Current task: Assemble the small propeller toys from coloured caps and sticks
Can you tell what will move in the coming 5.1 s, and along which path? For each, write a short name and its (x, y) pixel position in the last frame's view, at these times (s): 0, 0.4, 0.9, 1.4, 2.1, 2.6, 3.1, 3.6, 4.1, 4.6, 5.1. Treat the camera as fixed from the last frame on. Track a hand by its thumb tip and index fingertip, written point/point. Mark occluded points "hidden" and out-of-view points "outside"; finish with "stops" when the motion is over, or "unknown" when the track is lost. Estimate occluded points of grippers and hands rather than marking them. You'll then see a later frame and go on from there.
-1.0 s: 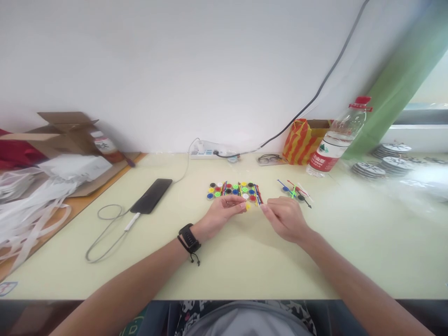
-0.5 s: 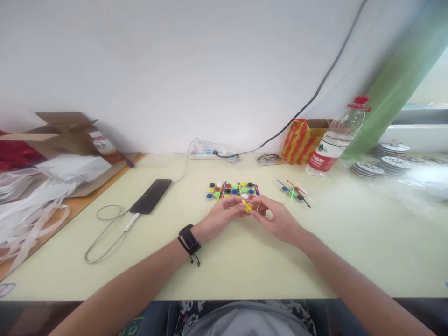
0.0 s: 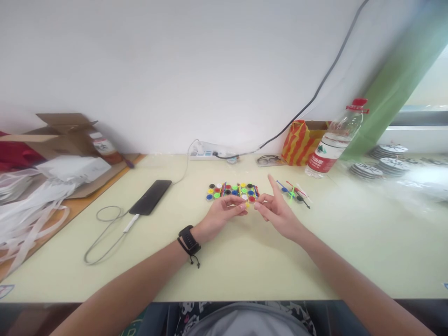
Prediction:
yellow cap-and-stick toy: (249, 205) (248, 206) (248, 206) (247, 205) (254, 210) (271, 201) (283, 194) stops
small clear plastic bag: hidden hidden hidden hidden hidden hidden hidden hidden (249, 146) (246, 165) (240, 177)
left hand: (246, 207)/(246, 204) (246, 207)/(246, 204) (246, 206)/(246, 203) (246, 206)/(245, 202) (251, 211)/(251, 204) (252, 223)/(252, 224) (255, 230)/(256, 233) (257, 207)/(259, 212) (232, 152)/(232, 135) (241, 160)/(237, 167) (236, 166)/(233, 172)
right hand: (258, 203)/(257, 182) (260, 202)/(257, 203) (255, 210)/(259, 179) (260, 201)/(274, 220) (254, 206)/(260, 217) (281, 198)/(283, 205) (277, 194)/(279, 193) (259, 165)/(258, 171) (263, 141)/(259, 141) (249, 176)/(240, 150) (258, 184)/(245, 173)

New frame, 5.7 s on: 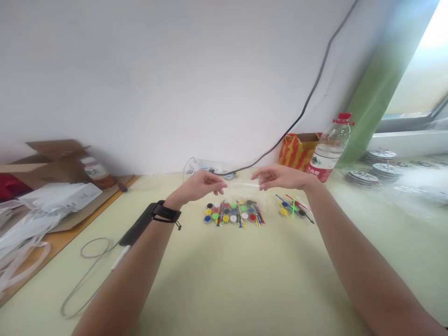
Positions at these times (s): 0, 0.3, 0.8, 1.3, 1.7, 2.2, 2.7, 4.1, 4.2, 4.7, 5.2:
blue cap-and-stick toy: (285, 203) (285, 203) (285, 203) (285, 203) (285, 203) (285, 203) (285, 203) (240, 187) (233, 198) hidden hidden
red cap-and-stick toy: (297, 203) (297, 203) (297, 203) (297, 203) (297, 203) (297, 203) (297, 203) (297, 203) (297, 203) (297, 203) (274, 168)
small clear plastic bag: (242, 194) (243, 182) (235, 182) (237, 187) (236, 184) (239, 184) (232, 184) (233, 189) (232, 190) stops
left hand: (229, 186)/(227, 191) (225, 178)/(224, 182) (224, 174)/(224, 178) (232, 177)/(234, 177) (247, 193)/(243, 164) (248, 202)/(249, 172) (230, 198)/(227, 173) (234, 193)/(241, 181) (234, 194)/(242, 183) (231, 193)/(239, 185) (230, 194)/(240, 186)
right hand: (261, 191)/(252, 183) (259, 157)/(262, 160) (249, 166)/(245, 172) (251, 186)/(232, 181) (256, 161)/(234, 176) (250, 160)/(234, 182) (270, 191)/(272, 189) (246, 173)/(247, 174) (251, 170)/(251, 173) (289, 199)/(286, 196) (287, 167)/(281, 166)

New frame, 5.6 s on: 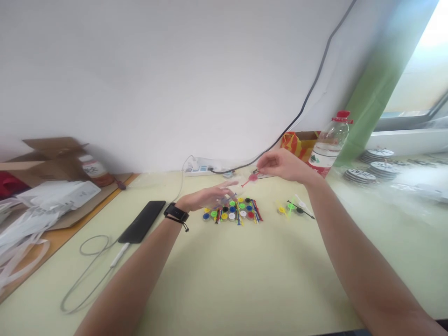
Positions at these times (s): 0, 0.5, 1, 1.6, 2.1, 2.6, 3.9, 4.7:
yellow cap-and-stick toy: (282, 210) (282, 210) (282, 210) (266, 193) (251, 175) (235, 199) hidden hidden
red cap-and-stick toy: (252, 177) (234, 190) (232, 193) (231, 194) (233, 194) hidden (226, 193) (229, 190)
green cap-and-stick toy: (290, 206) (290, 206) (290, 206) (290, 206) (290, 206) (290, 206) (281, 208) (273, 177)
white cap-and-stick toy: (301, 203) (301, 203) (301, 203) (301, 203) (301, 203) hidden hidden (276, 183)
small clear plastic bag: (230, 190) (230, 192) (230, 191) (231, 192) (231, 192) (232, 193) (228, 192) (239, 187)
left hand: (230, 192)/(239, 183) (233, 192)/(241, 180) (230, 189)/(239, 180) (231, 189)/(240, 183) (231, 189)/(240, 183) (233, 190)/(244, 182) (231, 188)/(236, 197) (238, 202)/(239, 195)
right hand: (260, 173)/(259, 171) (240, 179)/(243, 177) (266, 175)/(267, 175) (271, 188)/(271, 188) (256, 174)/(257, 171) (240, 173)/(238, 185) (280, 207)/(281, 204) (269, 178)/(275, 179)

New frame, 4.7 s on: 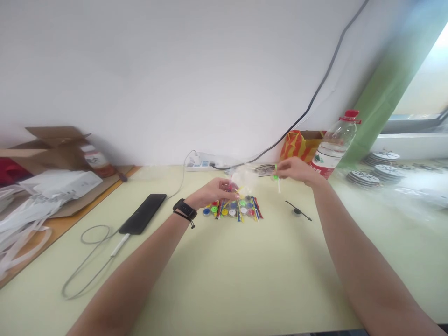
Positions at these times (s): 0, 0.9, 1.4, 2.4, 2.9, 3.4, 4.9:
red cap-and-stick toy: (230, 187) (231, 181) (233, 182) (238, 187) (241, 190) (248, 201) (238, 196)
green cap-and-stick toy: (276, 175) (251, 160) (246, 181) (246, 188) (250, 193) (255, 209) (243, 203)
black cap-and-stick toy: (298, 211) (298, 211) (298, 211) (298, 211) (298, 211) (285, 176) (250, 195)
small clear plastic bag: (241, 184) (241, 178) (242, 179) (249, 183) (248, 190) (253, 203) (246, 199)
left hand: (239, 199)/(240, 192) (245, 196)/(240, 187) (245, 196)/(241, 187) (258, 205)/(257, 179) (261, 203)/(261, 202) (261, 223)/(260, 207) (245, 215)/(243, 204)
right hand: (272, 177)/(278, 178) (246, 165)/(255, 169) (262, 160)/(264, 168) (257, 150)/(261, 149) (294, 208)/(292, 201) (278, 173)/(280, 170) (256, 182)/(242, 164)

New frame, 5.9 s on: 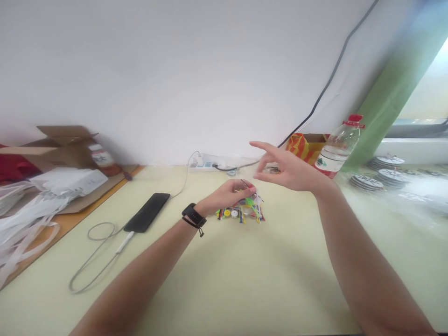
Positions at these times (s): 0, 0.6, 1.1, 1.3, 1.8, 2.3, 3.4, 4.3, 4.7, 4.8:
red cap-and-stick toy: hidden (235, 239) (239, 255) (238, 255) (238, 254) (236, 254) (232, 246) stops
green cap-and-stick toy: (249, 202) (244, 244) (249, 261) (251, 261) (251, 259) (249, 256) (244, 248) stops
white cap-and-stick toy: hidden (251, 242) (258, 257) (259, 258) (259, 253) (257, 251) (251, 242) stops
black cap-and-stick toy: hidden hidden (250, 248) (251, 248) (251, 248) hidden (243, 239) stops
small clear plastic bag: (249, 203) (242, 240) (247, 251) (248, 252) (249, 249) (248, 254) (242, 240) stops
left hand: (258, 190)/(255, 198) (243, 226)/(238, 227) (239, 237)/(236, 229) (251, 241)/(241, 233) (242, 235)/(236, 231) (249, 238)/(249, 231) (236, 213)/(236, 213) (227, 205)/(228, 212) (235, 212)/(235, 214) (236, 214)/(235, 215)
right hand: (256, 174)/(249, 145) (255, 216)/(243, 199) (257, 218)/(251, 207) (256, 218)/(250, 209) (258, 213)/(255, 204) (253, 214)/(260, 191) (252, 219)/(248, 212) (255, 211)/(252, 208) stops

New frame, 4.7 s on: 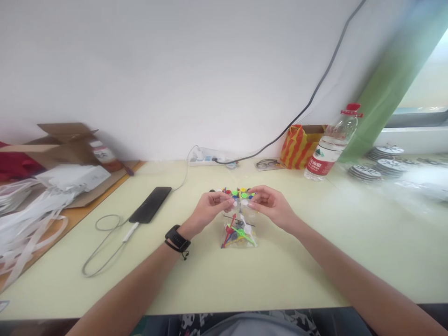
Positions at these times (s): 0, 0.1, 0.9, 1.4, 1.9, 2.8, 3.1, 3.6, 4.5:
red cap-and-stick toy: (229, 231) (229, 231) (229, 238) (234, 234) (233, 231) (234, 243) (233, 242) (232, 240) (230, 235)
green cap-and-stick toy: (241, 233) (241, 234) (242, 241) (245, 236) (245, 233) (247, 244) (246, 244) (244, 242) (242, 237)
white cap-and-stick toy: (247, 229) (247, 229) (250, 238) (253, 232) (251, 229) (254, 240) (252, 240) (251, 238) (248, 232)
black cap-and-stick toy: (239, 223) (239, 224) (239, 230) (244, 226) (244, 223) (244, 234) (243, 234) (242, 231) (239, 227)
small clear plastic bag: (239, 225) (239, 226) (240, 233) (243, 228) (242, 225) (245, 238) (243, 238) (243, 235) (240, 230)
left hand: (234, 201)/(234, 204) (235, 204)/(234, 205) (237, 208)/(236, 211) (233, 206)/(230, 207) (232, 204)/(231, 204) (241, 213)/(242, 213) (241, 214)/(240, 216) (239, 211)/(239, 212) (236, 207)/(236, 208)
right hand: (250, 205)/(249, 195) (251, 203)/(248, 197) (246, 208)/(248, 212) (255, 200)/(253, 205) (257, 204)/(251, 202) (244, 213)/(244, 220) (247, 210)/(245, 218) (249, 208)/(252, 214) (247, 206)/(246, 209)

